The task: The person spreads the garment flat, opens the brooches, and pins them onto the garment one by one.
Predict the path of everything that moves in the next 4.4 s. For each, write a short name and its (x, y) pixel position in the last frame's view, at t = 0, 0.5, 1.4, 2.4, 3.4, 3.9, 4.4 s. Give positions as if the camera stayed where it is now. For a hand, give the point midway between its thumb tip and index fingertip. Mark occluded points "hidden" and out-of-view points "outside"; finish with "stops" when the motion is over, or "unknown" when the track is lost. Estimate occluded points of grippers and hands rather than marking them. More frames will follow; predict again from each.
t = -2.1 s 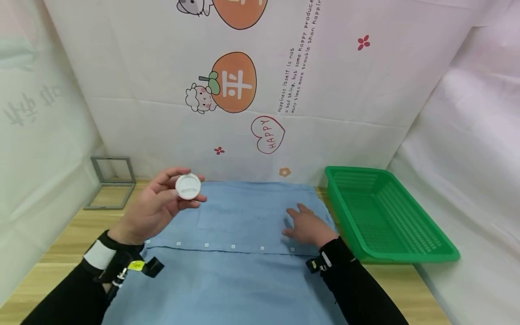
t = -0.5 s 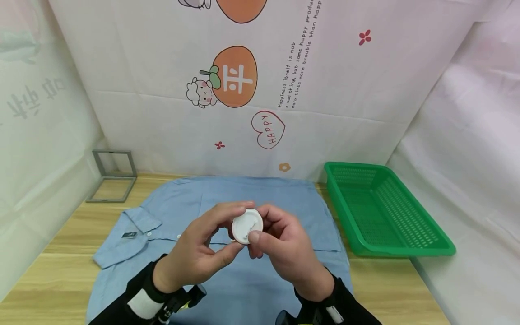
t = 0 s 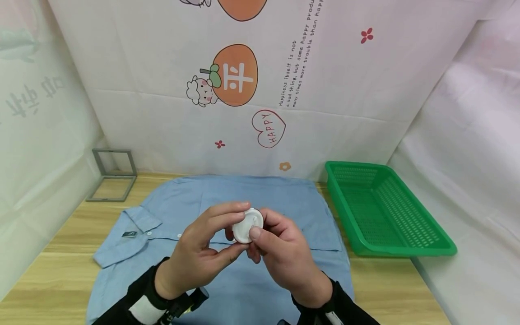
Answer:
round red cartoon brooch with white back: (248, 226) (251, 229) (244, 224) (248, 225) (245, 223) (237, 222) (241, 218)
left hand: (251, 232) (254, 236) (253, 227) (246, 236) (238, 234) (233, 221) (220, 225)
right hand: (255, 232) (257, 232) (254, 231) (262, 224) (261, 227) (251, 220) (251, 213)

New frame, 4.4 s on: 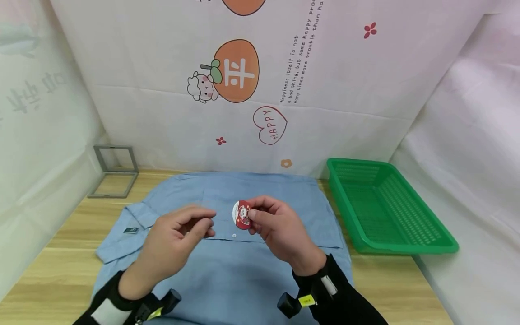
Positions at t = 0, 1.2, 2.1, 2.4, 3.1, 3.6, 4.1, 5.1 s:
round red cartoon brooch with white back: (242, 215) (202, 241) (182, 247) (184, 247) (184, 246) (182, 247) (182, 245) (179, 251)
left hand: (221, 222) (175, 277) (171, 269) (172, 267) (174, 266) (174, 266) (179, 266) (179, 256)
right hand: (252, 210) (209, 237) (190, 242) (191, 242) (191, 243) (191, 243) (190, 243) (186, 250)

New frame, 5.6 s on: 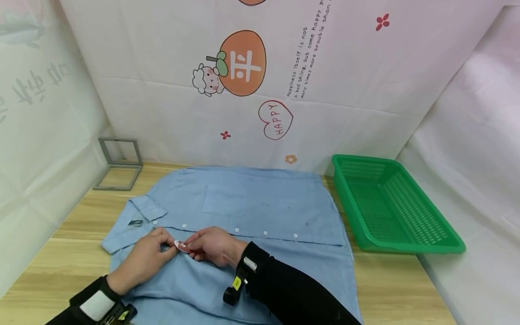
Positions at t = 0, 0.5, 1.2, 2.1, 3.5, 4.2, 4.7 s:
round red cartoon brooch with white back: (182, 246) (184, 245) (187, 243) (184, 246) (175, 262) (179, 261) (179, 261)
left hand: (183, 249) (185, 249) (187, 250) (183, 249) (184, 260) (183, 257) (188, 264)
right hand: (189, 246) (188, 250) (191, 250) (193, 255) (182, 265) (209, 249) (233, 247)

